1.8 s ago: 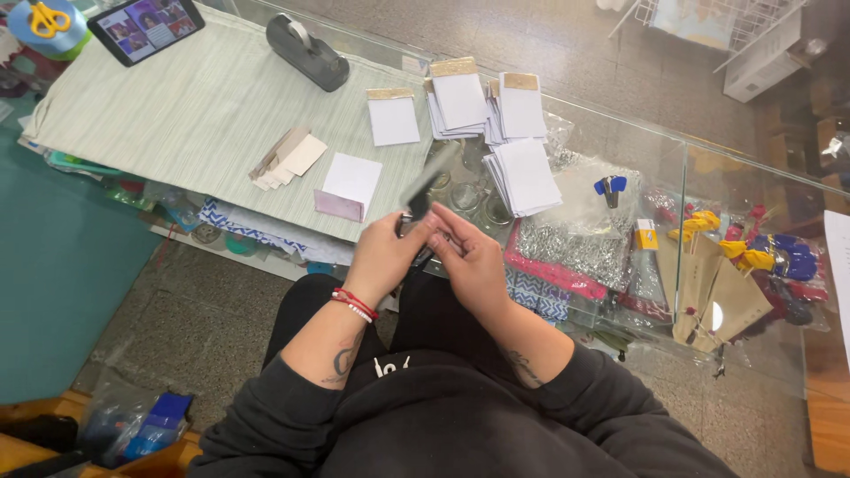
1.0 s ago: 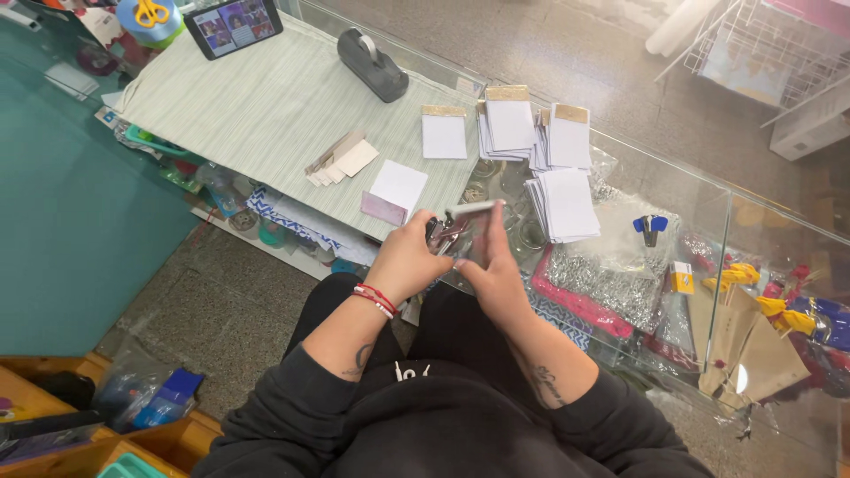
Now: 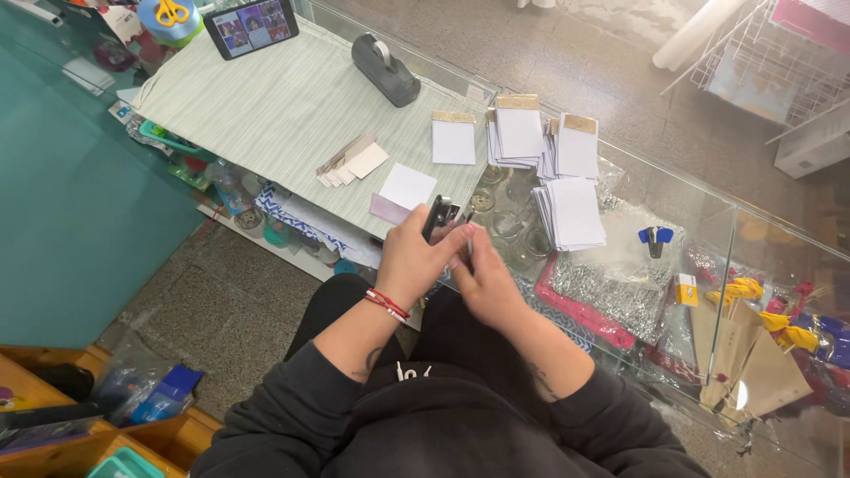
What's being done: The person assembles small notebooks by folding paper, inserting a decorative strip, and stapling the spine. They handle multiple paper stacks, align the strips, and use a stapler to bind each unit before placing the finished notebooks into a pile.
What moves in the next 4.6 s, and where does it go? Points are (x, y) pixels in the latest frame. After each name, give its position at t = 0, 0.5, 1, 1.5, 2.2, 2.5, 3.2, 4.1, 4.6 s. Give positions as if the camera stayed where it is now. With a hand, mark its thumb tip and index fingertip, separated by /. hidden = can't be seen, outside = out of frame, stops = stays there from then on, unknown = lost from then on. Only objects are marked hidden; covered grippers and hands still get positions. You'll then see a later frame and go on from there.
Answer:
metal plier stapler: (448, 224) (435, 236) (469, 212) (464, 220) hidden hidden hidden hidden (498, 230)
left hand: (475, 227)/(443, 236) (455, 228)/(419, 197) (394, 202)/(377, 186) (390, 220)/(392, 216) (394, 238)/(397, 217) (383, 237)/(395, 218) (380, 216)/(379, 208) (398, 214)/(392, 204) (405, 224)/(399, 223)
right hand: (448, 263)/(452, 228) (439, 296)/(427, 267) (463, 237)/(490, 207) (461, 243)/(488, 212) (411, 210)/(422, 170) (418, 201)/(426, 179) (419, 194)/(413, 185) (434, 186)/(447, 158) (431, 231)/(434, 224)

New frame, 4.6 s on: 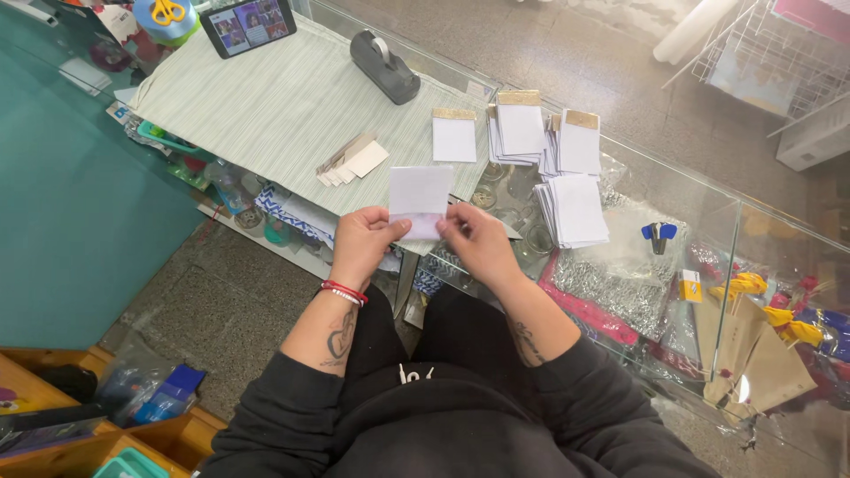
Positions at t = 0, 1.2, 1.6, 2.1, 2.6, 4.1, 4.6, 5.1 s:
metal plier stapler: (502, 230) (490, 217) (487, 215) (473, 233) (447, 223) (442, 233) (437, 226) (448, 221)
small white notebook with lilac strip: (418, 203) (370, 173) (368, 174) (366, 172) (360, 172) (404, 184) (382, 172) (411, 185)
left hand: (409, 224)/(403, 223) (378, 200)/(372, 203) (378, 201)/(371, 204) (376, 200)/(369, 205) (370, 199)/(364, 203) (418, 213)/(409, 207) (399, 211)/(392, 200) (403, 220)/(395, 217)
right hand: (435, 231)/(438, 224) (494, 198)/(476, 210) (500, 197)/(476, 207) (474, 215)/(447, 216) (426, 257)/(430, 225) (429, 244)/(446, 245) (429, 245)/(445, 216) (439, 242)/(458, 210)

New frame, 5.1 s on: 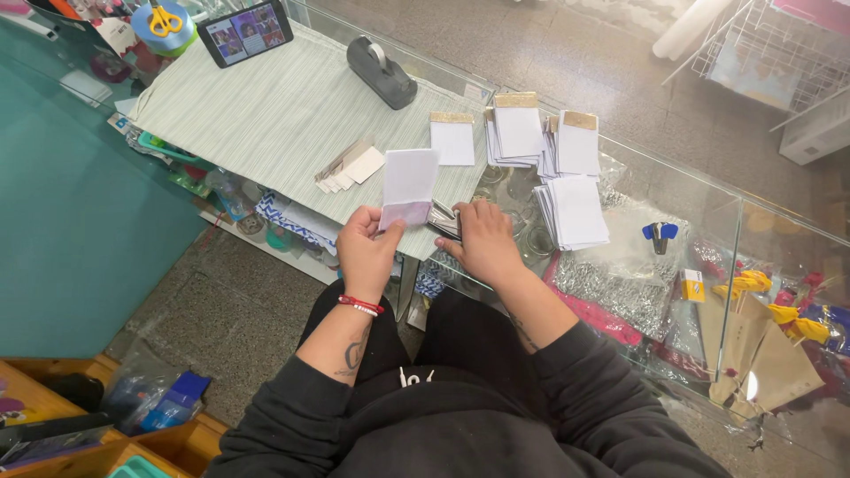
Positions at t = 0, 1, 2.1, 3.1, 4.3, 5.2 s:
metal plier stapler: (448, 223) hidden (457, 224) (458, 221) (466, 211) (477, 215)
small white notebook with lilac strip: (408, 189) (416, 236) (449, 138) (457, 134) stops
left hand: (401, 223)/(393, 221) (403, 222)/(404, 214) (434, 140)/(429, 148) (447, 140)/(428, 131) (432, 220)/(433, 205) (430, 230)/(439, 225)
right hand: (438, 244)/(457, 211) (435, 231)/(430, 213) (458, 238)/(466, 209) (458, 242)/(464, 207) (465, 230)/(482, 194) (556, 226)/(588, 201)

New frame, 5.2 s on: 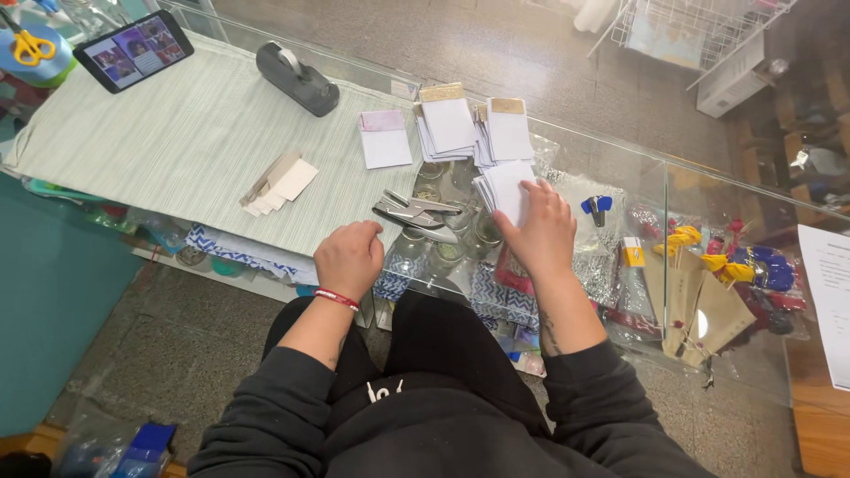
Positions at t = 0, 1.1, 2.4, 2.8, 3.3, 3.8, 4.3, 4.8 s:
bundle of plain white sheets: (513, 190) (513, 190) (515, 192) (521, 190) (527, 196) (425, 214) (355, 207) (357, 207)
left hand: (371, 238)/(379, 232) (371, 239)/(378, 234) (369, 241)/(376, 235) (369, 239)/(377, 234) (370, 240)/(376, 236) (367, 224)/(372, 215) (339, 214)/(341, 194) (342, 216)/(343, 197)
right hand: (496, 216)/(522, 186) (502, 212)/(514, 190) (499, 217)/(537, 173) (499, 219)/(548, 167) (533, 197)/(548, 189) (429, 219)/(434, 210) (366, 221)/(366, 201) (372, 220)/(367, 208)

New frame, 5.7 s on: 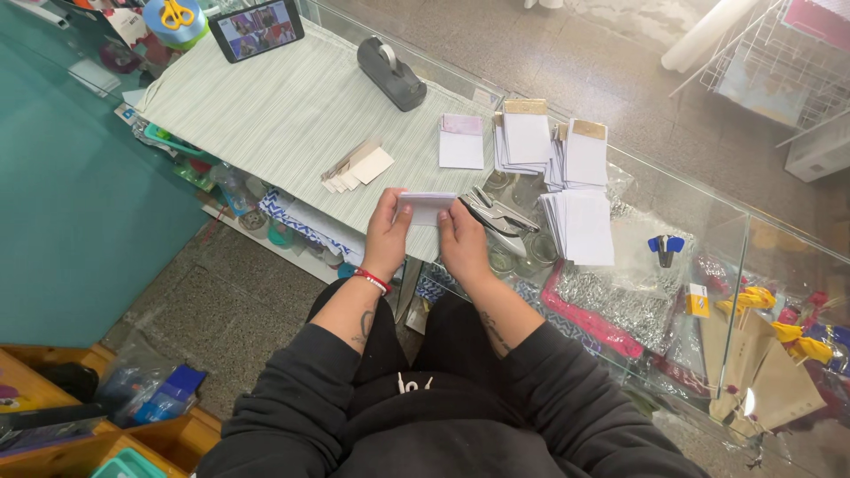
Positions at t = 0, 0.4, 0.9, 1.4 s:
left hand: (406, 206)/(411, 193) (409, 211)/(410, 195) (405, 208)/(401, 189) (361, 159)/(363, 147)

